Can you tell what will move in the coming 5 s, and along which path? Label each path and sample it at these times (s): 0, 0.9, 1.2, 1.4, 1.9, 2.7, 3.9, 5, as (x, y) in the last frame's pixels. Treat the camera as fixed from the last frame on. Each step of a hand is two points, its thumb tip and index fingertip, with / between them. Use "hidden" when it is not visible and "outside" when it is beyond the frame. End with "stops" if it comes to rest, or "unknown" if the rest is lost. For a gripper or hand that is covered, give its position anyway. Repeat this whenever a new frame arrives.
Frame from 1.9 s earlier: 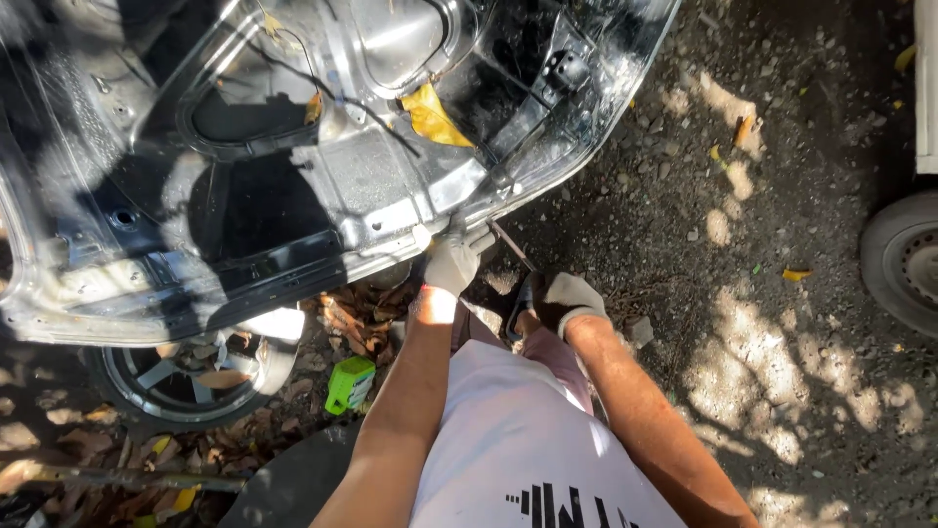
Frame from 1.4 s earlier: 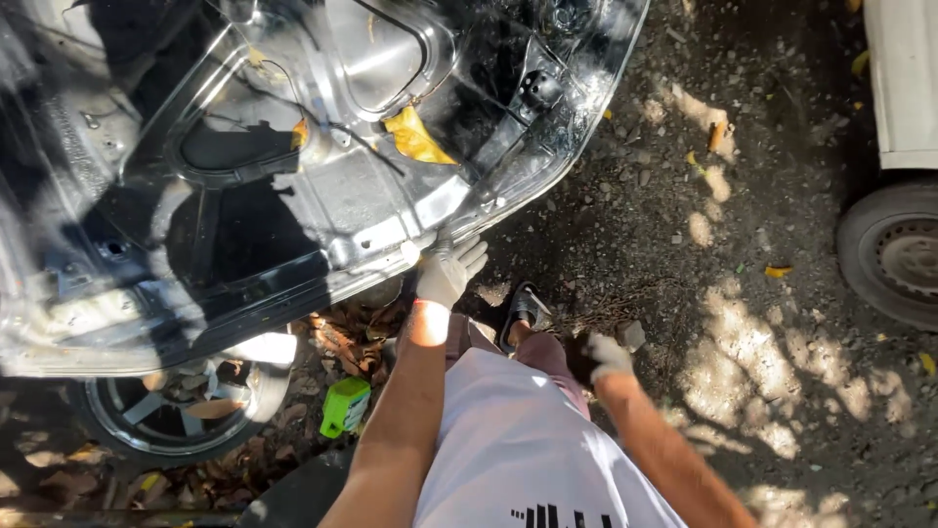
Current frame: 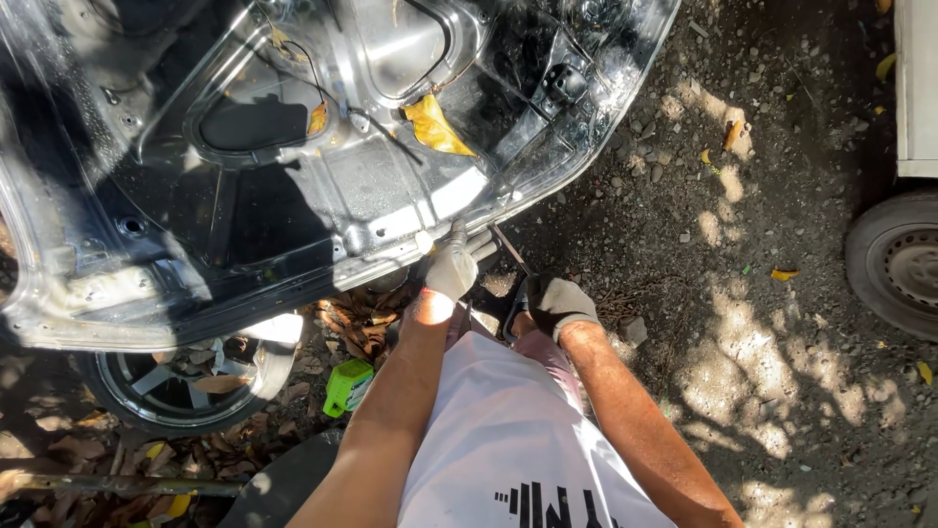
long metal screwdriver: (514, 255) (583, 361) (530, 272) (522, 268) (518, 266) (534, 264) (534, 272) (523, 277)
left hand: (454, 226)/(476, 224) (463, 228)/(482, 231) (461, 227)/(489, 235) (459, 224)/(494, 238) (464, 225)/(498, 237) (480, 226)/(496, 238) (479, 226)/(495, 228) (512, 243)/(518, 245)
right hand: (529, 289)/(533, 292) (562, 333)/(568, 334) (550, 317)/(551, 315) (538, 309)/(547, 306) (533, 300)/(543, 304) (544, 302)/(542, 298) (550, 327)/(540, 326) (523, 311)/(524, 316)

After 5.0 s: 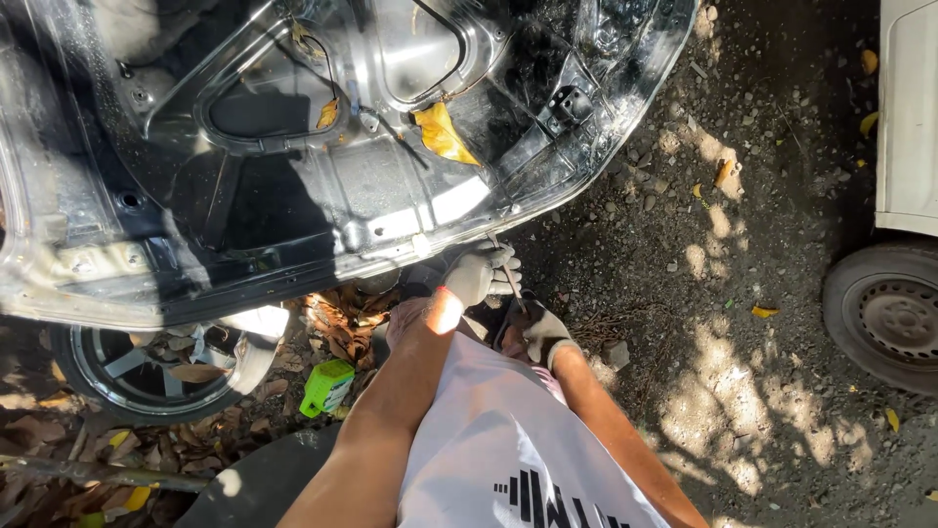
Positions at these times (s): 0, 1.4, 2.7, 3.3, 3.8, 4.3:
right hand: (510, 318)/(510, 323) (515, 309)/(516, 324) (498, 313)/(510, 331) (508, 327)/(509, 330) (526, 308)/(530, 317) (531, 306)/(534, 316)

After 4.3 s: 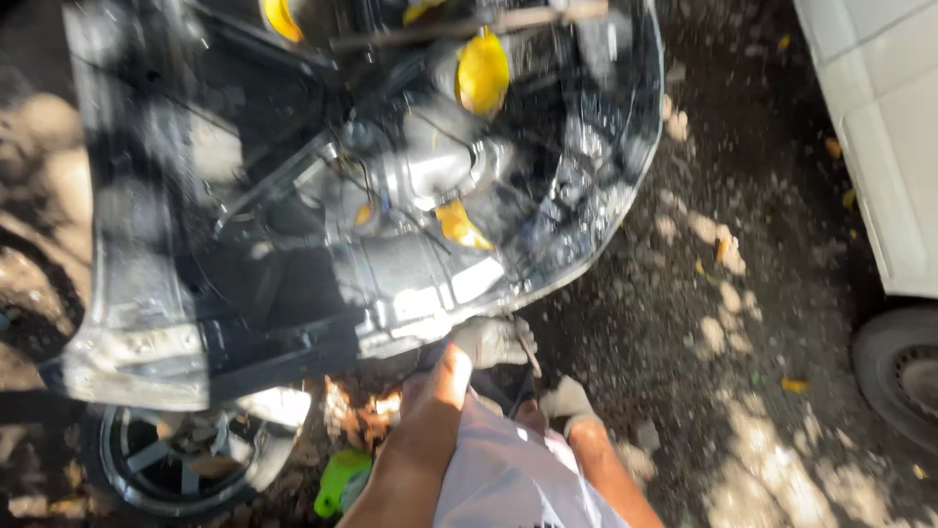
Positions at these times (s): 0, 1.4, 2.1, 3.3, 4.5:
long metal screwdriver: (532, 359) (515, 343) (517, 350) (511, 347) (507, 346)
left hand: (512, 325)/(520, 327) (503, 318)/(511, 323) (501, 321)/(509, 326) (498, 317)/(506, 324) (493, 320)/(501, 321)
right hand: (538, 374)/(543, 384) (521, 381)/(525, 380) (523, 388)/(532, 390) (516, 374)/(516, 374) (507, 368)/(511, 374)

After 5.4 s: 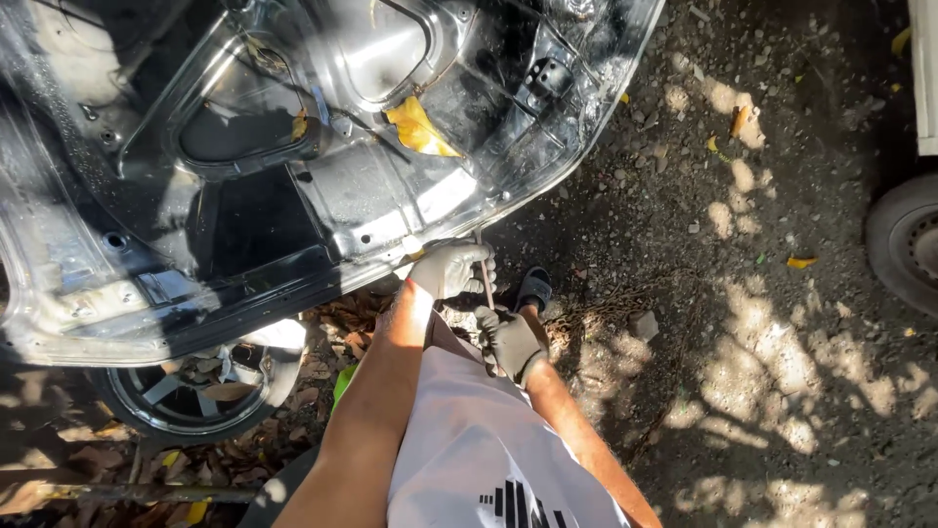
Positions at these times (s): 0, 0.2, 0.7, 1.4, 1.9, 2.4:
left hand: (485, 249)/(488, 255) (484, 248)/(487, 256) (479, 247)/(487, 253) (478, 244)/(482, 256) (475, 242)/(475, 259) (470, 243)/(470, 263)
right hand: (477, 309)/(481, 330) (483, 317)/(484, 329) (482, 307)/(485, 326) (499, 295)/(491, 314) (477, 302)/(481, 322) (474, 308)/(473, 327)

